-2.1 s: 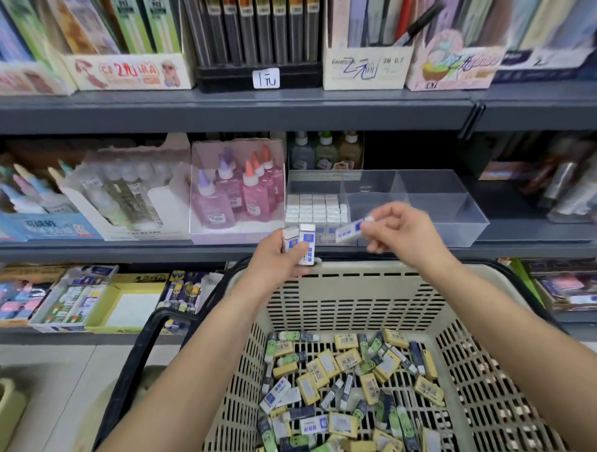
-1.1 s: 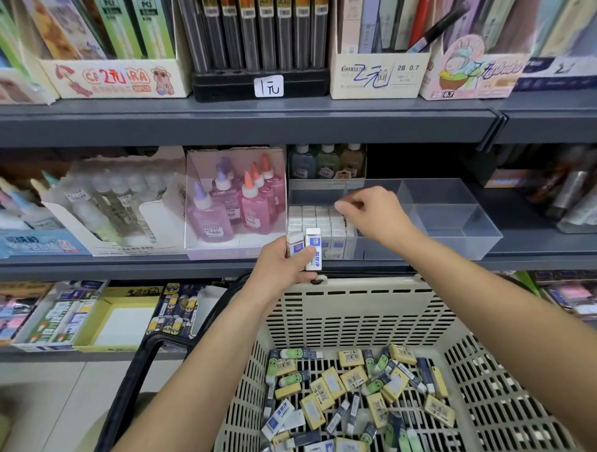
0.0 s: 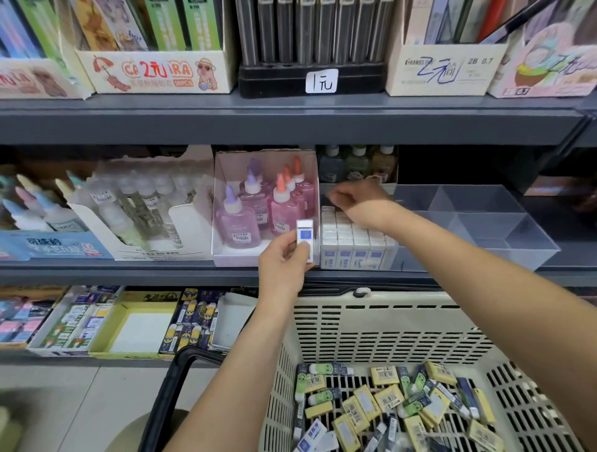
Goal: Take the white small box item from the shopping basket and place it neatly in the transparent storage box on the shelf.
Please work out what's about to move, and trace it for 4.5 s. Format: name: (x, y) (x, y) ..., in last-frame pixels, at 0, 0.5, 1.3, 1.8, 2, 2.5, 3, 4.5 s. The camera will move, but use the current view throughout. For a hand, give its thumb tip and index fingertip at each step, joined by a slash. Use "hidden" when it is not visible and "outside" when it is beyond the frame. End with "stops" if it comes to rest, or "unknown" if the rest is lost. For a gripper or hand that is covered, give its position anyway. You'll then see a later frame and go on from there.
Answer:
white eraser with blue label: (305, 237) (341, 188) (326, 206) (332, 214) stops
white eraser with blue label: (311, 436) (311, 436) (311, 436) (311, 436) (311, 436) (335, 433) (331, 373) (322, 398)
white eraser with blue label: (326, 443) (326, 443) (326, 443) (326, 443) (326, 443) (334, 443) (347, 407) (321, 427)
left hand: (303, 242)/(306, 228) (316, 241)/(313, 229) (327, 251)/(319, 232) (332, 376)/(331, 359) (330, 409)/(329, 385) (330, 409)/(328, 382) (354, 376)/(340, 377) (340, 420)/(339, 406)
right hand: (330, 195)/(326, 201) (349, 172)/(348, 171) (333, 194)/(326, 198) (372, 390)/(359, 381) outside/(319, 433) (341, 449)/(350, 436) (340, 412)/(345, 412) outside

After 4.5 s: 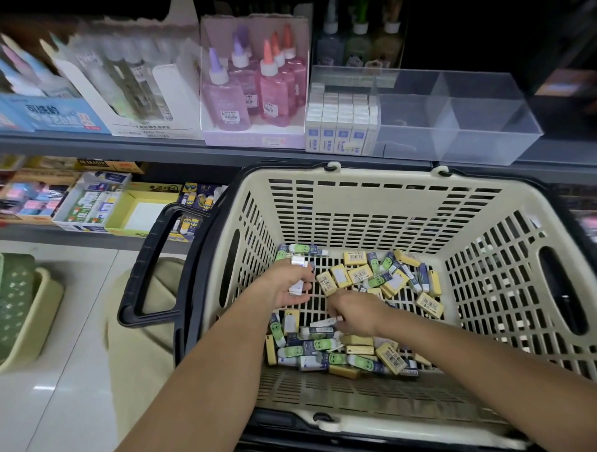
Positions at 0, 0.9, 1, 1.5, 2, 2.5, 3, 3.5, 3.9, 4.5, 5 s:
white eraser with blue label: (299, 264) (302, 266) (302, 266) (303, 265) (303, 267) (304, 267) (302, 268) (303, 271) (308, 316) (316, 275) (313, 171)
white eraser with blue label: (297, 284) (290, 280) (290, 280) (290, 281) (290, 282) (291, 281) (289, 283) (289, 285) (292, 315) (306, 292) (297, 168)
white eraser with blue label: (326, 322) (289, 257) (289, 258) (291, 258) (291, 259) (291, 258) (290, 259) (291, 260) (294, 238) (299, 197) (304, 149)
white eraser with blue label: hidden hidden (306, 346) (306, 346) (303, 348) (298, 347) (293, 349) (295, 359) (333, 335) (333, 287) (326, 175)
white eraser with blue label: (313, 363) (313, 363) (313, 363) (313, 363) (313, 363) (313, 363) (303, 362) (301, 368) (337, 347) (355, 303) (364, 217)
left hand: (313, 280)/(313, 271) (313, 262)/(306, 263) (314, 264)/(307, 265) (314, 264)/(307, 264) (314, 263)/(307, 264) (315, 264)/(308, 264) (314, 265)/(306, 266) (317, 269)/(309, 269) (329, 311)/(322, 312) (341, 286)/(334, 277) (331, 173)/(321, 158)
right hand: (335, 322)/(331, 313) (309, 338)/(298, 327) (319, 314)/(312, 306) (313, 324)/(313, 312) (312, 362)/(305, 335) (302, 364)/(300, 348) (296, 362)/(310, 359) (299, 371)/(298, 369) (336, 349)/(331, 348) (348, 298)/(344, 292) (379, 215)/(369, 205)

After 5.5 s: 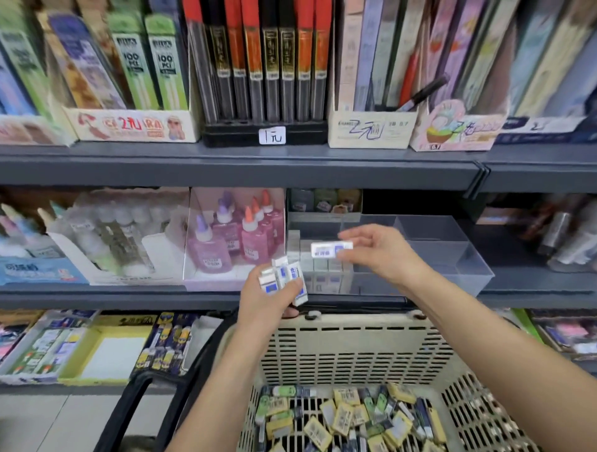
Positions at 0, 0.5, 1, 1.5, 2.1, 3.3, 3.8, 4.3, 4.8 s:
white eraser with blue label: (281, 270) (265, 261) (268, 263) (258, 256) (268, 258) (318, 209) (297, 223) hidden hidden
white eraser with blue label: (269, 283) (257, 274) (259, 274) (248, 272) (257, 274) (261, 273) (260, 272) (274, 261) (290, 256)
white eraser with blue label: (268, 272) (252, 263) (255, 264) (246, 262) (255, 264) (263, 262) (266, 259) (262, 274) (265, 276)
white eraser with blue label: (297, 282) (278, 267) (280, 266) (275, 262) (301, 220) (291, 225) hidden hidden hidden
white eraser with blue label: (331, 249) (299, 222) (294, 231) (290, 230) hidden hidden hidden hidden hidden
left hand: (296, 279)/(281, 267) (283, 268)/(264, 257) (286, 267)/(267, 258) (275, 262)/(263, 256) (278, 262)/(266, 258) (276, 271)/(276, 260) (276, 264)/(269, 255) (279, 264)/(278, 248) (281, 264)/(286, 265)
right hand: (333, 249)/(336, 237) (296, 223)/(296, 216) (295, 217)/(299, 229) (280, 273)/(279, 273) (304, 210)/(303, 208) (324, 200)/(324, 203) (303, 217)/(297, 218) (274, 253)/(273, 252) (298, 237)/(288, 235)

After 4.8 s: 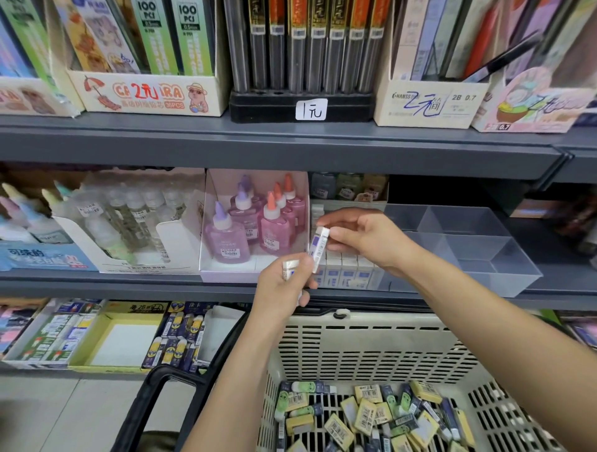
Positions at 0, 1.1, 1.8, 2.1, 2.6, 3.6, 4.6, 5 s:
white eraser with blue label: (318, 249) (329, 194) (319, 204) stops
white eraser with blue label: (290, 269) (292, 261) (295, 262) (294, 260) (298, 254) (324, 258) (331, 229) (334, 229)
left hand: (308, 257)/(314, 258) (294, 260)/(298, 255) (297, 260)/(301, 258) (299, 259)/(303, 255) (298, 254)/(304, 240) (305, 254)/(323, 261) (308, 270)/(310, 254) (341, 315)/(349, 309)
right hand: (327, 228)/(316, 225) (337, 182)/(336, 178) (326, 197)/(319, 194) (327, 203)/(321, 193) (332, 204)/(322, 195) (334, 244)/(322, 239) (335, 222)/(328, 227) (380, 253)/(366, 242)

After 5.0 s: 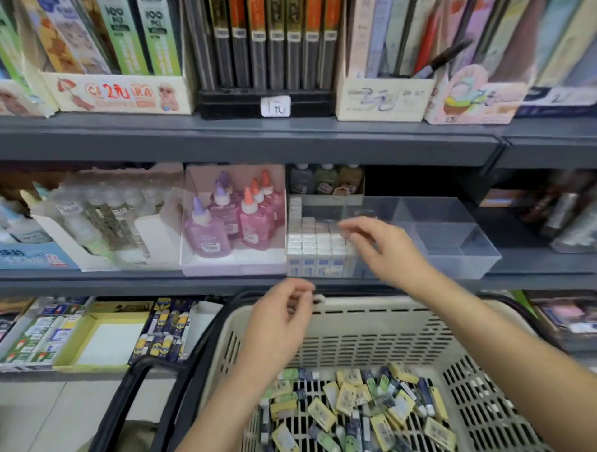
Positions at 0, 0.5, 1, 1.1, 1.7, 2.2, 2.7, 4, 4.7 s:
white eraser with blue label: hidden outside outside outside (340, 451) (308, 451) outside (322, 444) (352, 405)
left hand: (315, 300)/(322, 294) (284, 427)/(285, 403) (316, 434)/(309, 419) (327, 430)/(322, 431) outside/(335, 439) (318, 441)/(321, 439) (320, 441)/(316, 437) (339, 436)/(335, 435) (357, 394)/(367, 404)
right hand: (351, 242)/(339, 232) outside outside outside outside/(332, 443) outside outside (409, 425)/(395, 396) (355, 380)/(348, 385)

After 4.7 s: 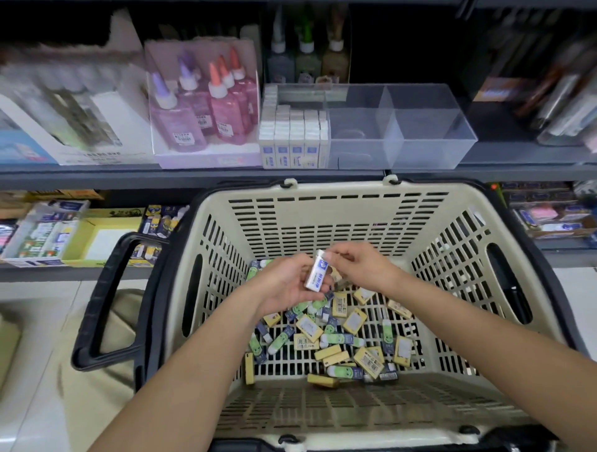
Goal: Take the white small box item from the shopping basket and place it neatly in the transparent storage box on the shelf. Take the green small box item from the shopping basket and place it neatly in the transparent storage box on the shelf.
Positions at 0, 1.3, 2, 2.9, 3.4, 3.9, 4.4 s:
white eraser with blue label: (318, 271) (285, 110) stops
bunch of green and navy erasers: hidden hidden hidden (317, 294) (320, 271) (314, 283) (307, 289)
green and navy eraser: hidden hidden hidden hidden hidden (372, 276) (357, 285)
left hand: (322, 263)/(332, 272) (275, 141)/(263, 119) (302, 184)/(302, 169) (318, 295)/(315, 283) (327, 265)/(325, 269) (324, 270)/(319, 269) (324, 280)/(314, 279)
right hand: (322, 253)/(316, 259) (290, 97)/(289, 109) (322, 147)/(314, 145) (354, 291)/(358, 291) (330, 279)/(331, 277) (369, 283)/(370, 270) (358, 284)/(356, 283)

